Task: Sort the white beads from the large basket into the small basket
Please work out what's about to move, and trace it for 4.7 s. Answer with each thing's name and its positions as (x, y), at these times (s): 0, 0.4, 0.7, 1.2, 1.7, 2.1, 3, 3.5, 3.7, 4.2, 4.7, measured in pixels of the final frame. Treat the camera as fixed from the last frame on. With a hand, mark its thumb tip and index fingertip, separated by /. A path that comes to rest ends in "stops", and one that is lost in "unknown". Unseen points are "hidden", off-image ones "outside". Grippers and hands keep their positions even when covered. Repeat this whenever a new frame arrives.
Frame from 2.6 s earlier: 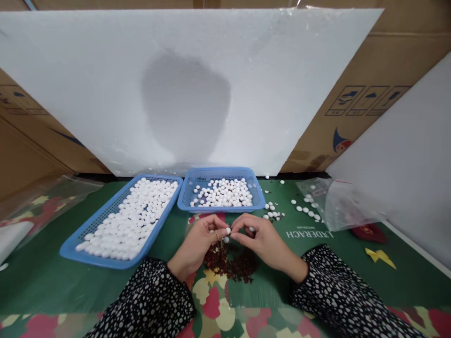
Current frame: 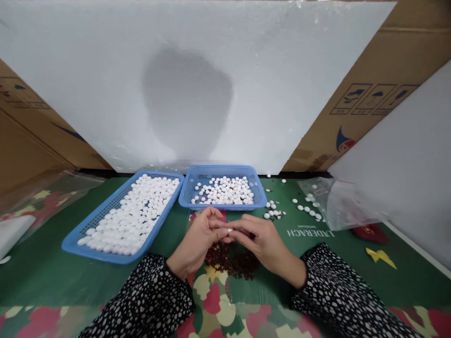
white bead: (230, 230) (224, 214) hidden hidden hidden hidden hidden hidden hidden hidden hidden
white bead: (227, 237) (227, 237) (227, 233) (228, 227) (226, 223) (229, 224) (233, 230) hidden hidden hidden hidden
left hand: (233, 228)/(221, 220) (226, 217)/(219, 213) (228, 237)/(238, 242) (231, 229)/(235, 228) (231, 225)/(231, 221) (233, 223)/(232, 222) (235, 230)/(234, 232) (196, 213)/(196, 209) (149, 219)/(148, 214) (151, 209)/(149, 213) (172, 200)/(166, 205)
right hand: (232, 230)/(224, 228) (227, 210)/(220, 209) (238, 187)/(228, 184) (247, 240)/(247, 245) (238, 231)/(241, 233) (237, 229)/(241, 230) (234, 231)/(240, 232) (237, 206)/(228, 203) (243, 184)/(235, 180) (240, 237)/(235, 238) (243, 228)/(243, 235)

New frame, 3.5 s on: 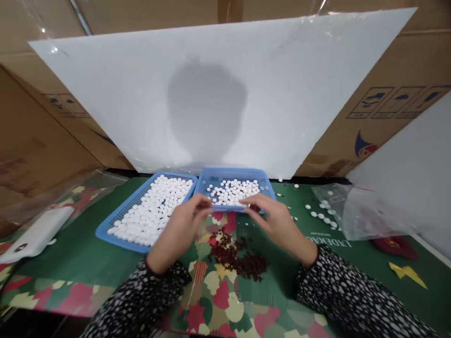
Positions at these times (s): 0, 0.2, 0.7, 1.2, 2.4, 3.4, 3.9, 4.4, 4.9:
handful of white beads: hidden hidden hidden (178, 204) (234, 229) (235, 248) (228, 226) (226, 226) (230, 223)
left hand: (208, 210)/(208, 207) (166, 214)/(164, 210) (168, 205)/(166, 209) (188, 197)/(183, 202) (241, 218)/(241, 229) (247, 236)/(243, 254) (234, 213)/(239, 221) (236, 216)/(239, 217) (240, 220)/(237, 225)
right hand: (248, 207)/(239, 203) (254, 186)/(246, 182) (250, 237)/(245, 238) (253, 229)/(253, 235) (247, 224)/(247, 227) (244, 233)/(234, 228) (256, 196)/(249, 195) (252, 239)/(248, 243) (248, 223)/(247, 227)

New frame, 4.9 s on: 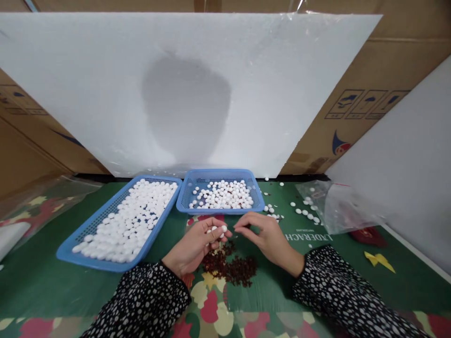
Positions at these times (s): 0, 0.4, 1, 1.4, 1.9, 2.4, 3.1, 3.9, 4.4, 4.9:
handful of white beads: (217, 230) (217, 232) (213, 230) (212, 229) (208, 226) (211, 228) (210, 228) (212, 232) stops
left hand: (228, 226)/(225, 231) (227, 228)/(222, 231) (225, 226)/(220, 229) (220, 216)/(217, 222) (224, 221)/(222, 228) (225, 227)/(227, 226) (225, 225)/(224, 228) (231, 233)/(227, 237) (230, 232)/(229, 234) (230, 234)/(227, 240)
right hand: (236, 228)/(235, 232) (228, 224)/(226, 228) (227, 229)/(221, 229) (230, 205)/(229, 204) (237, 247)/(237, 249) (238, 242)/(239, 244) (235, 227)/(237, 225) (228, 233)/(233, 234) (230, 236)/(235, 237) (230, 238)/(223, 231)

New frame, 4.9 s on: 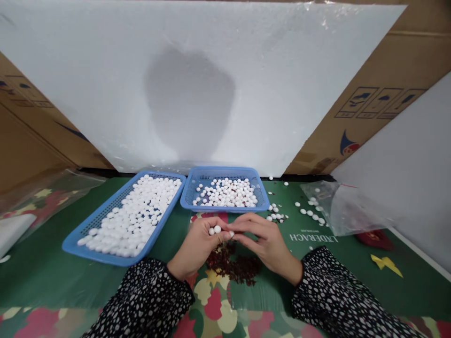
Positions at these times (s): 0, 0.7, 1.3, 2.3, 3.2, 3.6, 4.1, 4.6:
handful of white beads: (215, 230) (209, 236) hidden (216, 247) hidden hidden (214, 225) hidden
left hand: (235, 232)/(231, 237) (223, 216)/(220, 226) (229, 222)/(228, 227) (233, 229)/(230, 231) (233, 229)/(227, 232) (224, 214)/(221, 231) (227, 225)/(227, 228) (228, 223)/(232, 227)
right hand: (235, 235)/(228, 229) (236, 240)/(233, 243) (239, 238)/(240, 240) (236, 227)/(236, 229) (231, 232)/(230, 235) (244, 200)/(240, 197) (234, 245)/(230, 249) (244, 244)/(238, 250)

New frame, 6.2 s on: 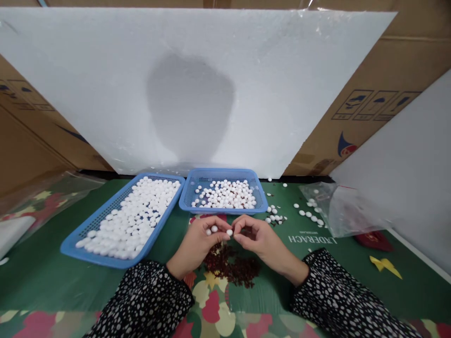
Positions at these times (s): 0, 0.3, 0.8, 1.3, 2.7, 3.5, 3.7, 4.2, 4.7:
left hand: (230, 234)/(231, 232) (230, 233)/(231, 232) (227, 226)/(221, 225) (223, 224)/(223, 223) (230, 238)/(227, 237) (232, 233)/(223, 228) (227, 225)/(227, 224) (225, 223)/(225, 227) (225, 222)/(227, 220)
right hand: (235, 235)/(237, 237) (234, 235)/(235, 236) (235, 232)/(230, 232) (235, 246)/(230, 249) (233, 238)/(234, 241) (233, 235)/(228, 232) (234, 233)/(230, 228) (236, 228)/(237, 225) (235, 252)/(237, 251)

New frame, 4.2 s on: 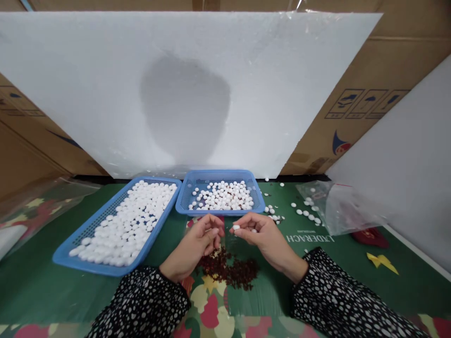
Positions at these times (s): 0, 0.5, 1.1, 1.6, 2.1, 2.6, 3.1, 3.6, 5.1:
handful of white beads: (210, 229) (216, 227) (223, 231) (225, 233) (226, 236) (226, 235) hidden hidden (224, 230)
pile of small dark red pieces: (228, 269) (228, 269) (228, 269) (228, 269) (228, 269) (228, 269) (228, 269) (218, 261) (214, 261)
left hand: (223, 226)/(222, 229) (222, 225)/(224, 222) (229, 230)/(225, 230) (229, 231)/(225, 233) (230, 233)/(227, 237) (230, 232)/(224, 236) (214, 237)/(218, 231) (215, 219)/(218, 227) (228, 233)/(225, 224)
right hand: (233, 231)/(235, 228) (233, 255)/(236, 253) (237, 242)/(236, 248) (232, 232)/(233, 238) (230, 234)/(232, 240) (229, 236)/(224, 234) (238, 195)/(229, 192) (232, 263)/(227, 255) (233, 234)/(235, 235)

